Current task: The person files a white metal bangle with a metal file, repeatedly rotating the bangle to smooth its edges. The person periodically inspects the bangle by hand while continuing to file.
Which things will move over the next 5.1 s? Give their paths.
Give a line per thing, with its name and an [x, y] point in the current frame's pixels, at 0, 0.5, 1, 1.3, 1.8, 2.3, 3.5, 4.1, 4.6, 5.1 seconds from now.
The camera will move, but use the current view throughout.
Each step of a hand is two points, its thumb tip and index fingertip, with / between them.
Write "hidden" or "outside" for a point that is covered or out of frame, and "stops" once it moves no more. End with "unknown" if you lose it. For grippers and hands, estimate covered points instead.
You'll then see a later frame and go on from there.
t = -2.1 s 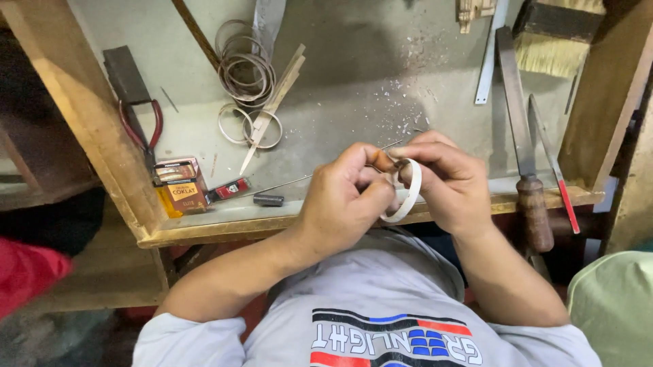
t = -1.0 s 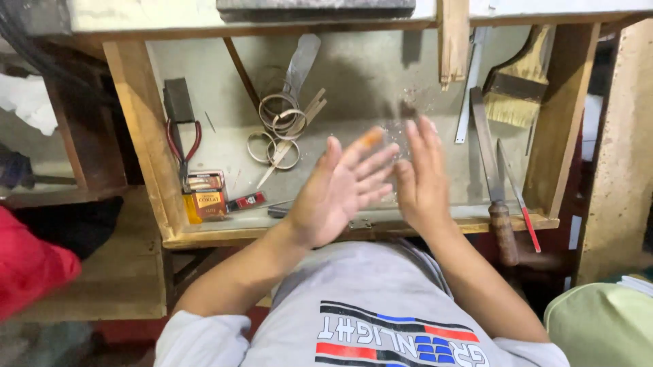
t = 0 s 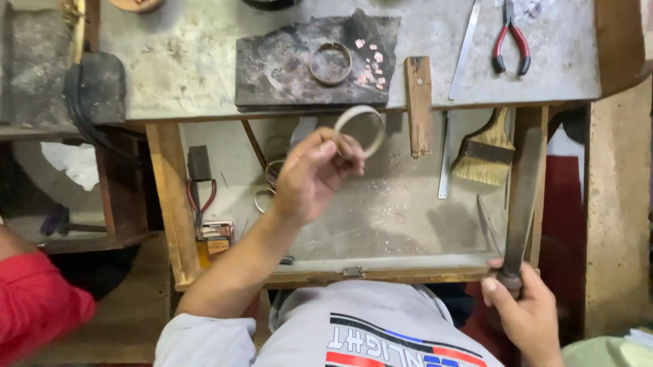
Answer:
white metal bangle: [359, 131] [403, 202] [419, 156] stops
large metal file with wooden handle: [519, 219] [462, 146] [468, 138] [431, 160] [423, 186] [424, 154] [425, 173] [423, 194] [424, 180] [421, 194]
left hand: [335, 149]/[346, 155] [389, 189]/[395, 172] [410, 162]/[408, 155] [412, 162]/[411, 157] [414, 162]/[410, 160] stops
right hand: [489, 280]/[491, 266] [421, 212]/[427, 204] [439, 161]/[444, 156] [416, 221]/[428, 191] [423, 246]/[433, 215] [417, 185]/[433, 153] [420, 223]/[431, 192] [420, 251]/[430, 222] [419, 242]/[429, 214] [421, 242]/[429, 214]

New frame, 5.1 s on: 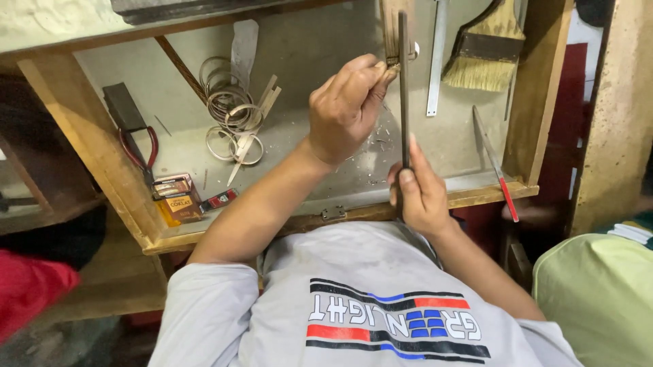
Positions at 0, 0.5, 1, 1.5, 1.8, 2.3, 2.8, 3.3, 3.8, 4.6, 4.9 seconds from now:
white metal bangle: [401, 58] [401, 58] [403, 59] [403, 58] [402, 58] [402, 58] [403, 56] [405, 57] [414, 112] [415, 174] [389, 153]
large metal file with wooden handle: [404, 114] [406, 90] [406, 76] [406, 68] [406, 103] [406, 100] [407, 96] [407, 119] [525, 119] [520, 114] [487, 109]
left hand: [391, 77]/[382, 76] [390, 77]/[383, 75] [389, 77]/[383, 76] [388, 76]/[384, 71] [392, 75]/[384, 76] [391, 74]/[384, 75] [391, 74]/[384, 73] [393, 75]/[384, 71] [388, 98]/[386, 106] [401, 147]/[406, 144] [409, 148]/[410, 140]
right hand: [406, 173]/[414, 138] [406, 156]/[416, 120] [405, 133]/[413, 92] [406, 114]/[416, 71] [404, 170]/[414, 134] [405, 163]/[415, 128] [404, 156]/[414, 118] [407, 183]/[415, 149] [454, 185]/[457, 166] [447, 180]/[453, 163] [420, 170]/[436, 154]

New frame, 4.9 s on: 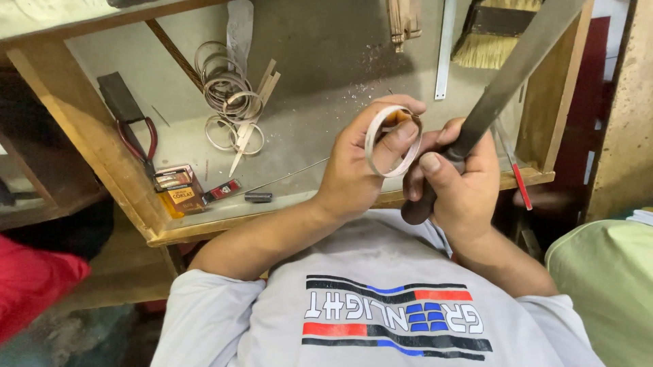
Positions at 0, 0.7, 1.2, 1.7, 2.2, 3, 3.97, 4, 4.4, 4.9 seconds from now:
white metal bangle: [394, 141] [412, 150] [414, 120] [405, 39] [406, 41] [402, 42] [402, 43] [402, 43] [407, 41] [408, 130]
large metal file with wooden handle: [502, 90] [487, 88] [501, 73] [449, 58] [410, 99] [411, 54] [412, 51] [412, 52] [448, 116] [509, 89]
left hand: [416, 135]/[417, 126] [413, 137]/[402, 153] [395, 101]/[390, 99] [389, 56]/[385, 49] [390, 56]/[385, 51] [388, 55]/[387, 50] [388, 56]/[386, 55] [388, 56]/[386, 54] [388, 59]/[386, 51] [397, 125]/[401, 128]
right hand: [428, 158]/[445, 141] [425, 148]/[452, 123] [434, 118]/[465, 106] [429, 97]/[433, 59] [402, 167]/[418, 129] [402, 85]/[429, 33] [404, 90]/[432, 38] [404, 83]/[433, 30] [422, 182]/[451, 138] [444, 147]/[443, 138]

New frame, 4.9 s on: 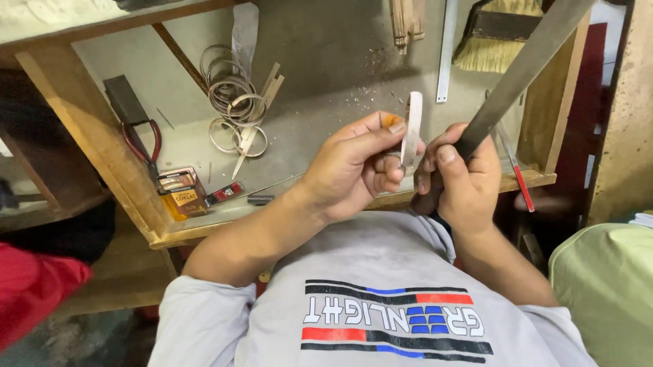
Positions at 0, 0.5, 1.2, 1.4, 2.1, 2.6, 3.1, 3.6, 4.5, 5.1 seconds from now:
white metal bangle: [411, 131] [425, 169] [374, 71] [383, 42] [390, 36] [382, 80] [403, 149] [414, 145] [407, 47] [408, 41]
large metal file with wooden handle: [510, 90] [523, 95] [466, 73] [460, 80] [463, 62] [493, 49] [503, 74] [540, 100] [454, 45] [414, 93]
left hand: [400, 125]/[404, 129] [413, 156]/[416, 165] [392, 66]/[376, 60] [391, 43]/[381, 35] [397, 41]/[390, 16] [395, 56]/[379, 54] [410, 122]/[414, 104] [392, 147]/[404, 138] [389, 55]/[386, 50] [392, 57]/[386, 55]
right hand: [446, 147]/[445, 139] [451, 162]/[437, 141] [467, 133]/[482, 90] [475, 147]/[478, 115] [514, 125]/[488, 84] [475, 93]/[486, 43] [435, 144]/[430, 137] [436, 155]/[438, 142] [422, 40]/[427, 41] [413, 151]/[426, 112]

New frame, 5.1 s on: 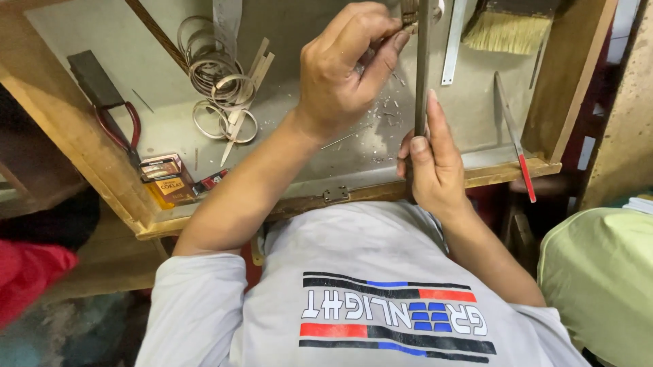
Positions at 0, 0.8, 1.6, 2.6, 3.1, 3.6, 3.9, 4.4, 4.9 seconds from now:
white metal bangle: [421, 18] [409, 25] [414, 22] [421, 17] [422, 19] [423, 17] stops
large metal file with wooden handle: [421, 76] [421, 87] [419, 33] [423, 8] [424, 7] [418, 75] [417, 72] [417, 71] [421, 32]
right hand: [417, 142]/[433, 98] [414, 148]/[432, 108] [412, 70]/[442, 8] [415, 74]/[434, 16] [422, 68]/[439, 9] [425, 129]/[431, 86] [421, 124]/[426, 79] [419, 125]/[427, 83] [419, 98]/[430, 47]

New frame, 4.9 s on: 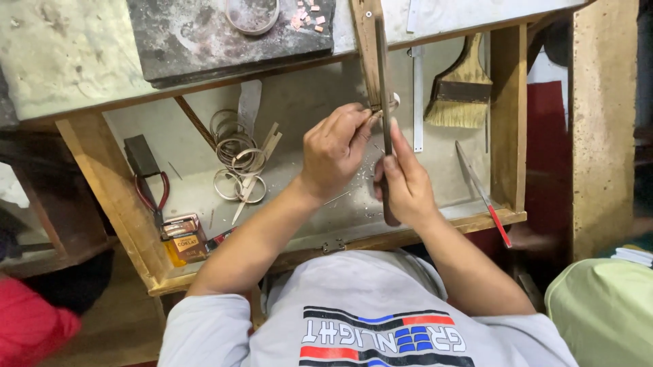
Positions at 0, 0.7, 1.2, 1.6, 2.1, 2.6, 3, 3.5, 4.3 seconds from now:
white metal bangle: [384, 107] [382, 108] [382, 108] [380, 113] [385, 155] [407, 171] [401, 188] [396, 197] [394, 199]
large metal file with wooden handle: [387, 117] [386, 123] [387, 139] [484, 83] [484, 106] [492, 113] [446, 105] [409, 123] [403, 131]
left hand: [376, 119]/[369, 121] [375, 118]/[368, 121] [376, 119]/[369, 122] [374, 121]/[369, 121] [377, 152]/[379, 155] [384, 156]/[387, 154] [387, 190]/[392, 179] [385, 202]/[388, 207] [386, 206]/[389, 210]
right hand: [391, 162]/[394, 127] [391, 166]/[393, 131] [392, 178]/[394, 146] [466, 131]/[493, 82] [438, 169]/[434, 156] [444, 172]/[442, 153] [419, 185]/[416, 173] [406, 198]/[409, 194] [406, 201]/[409, 199]

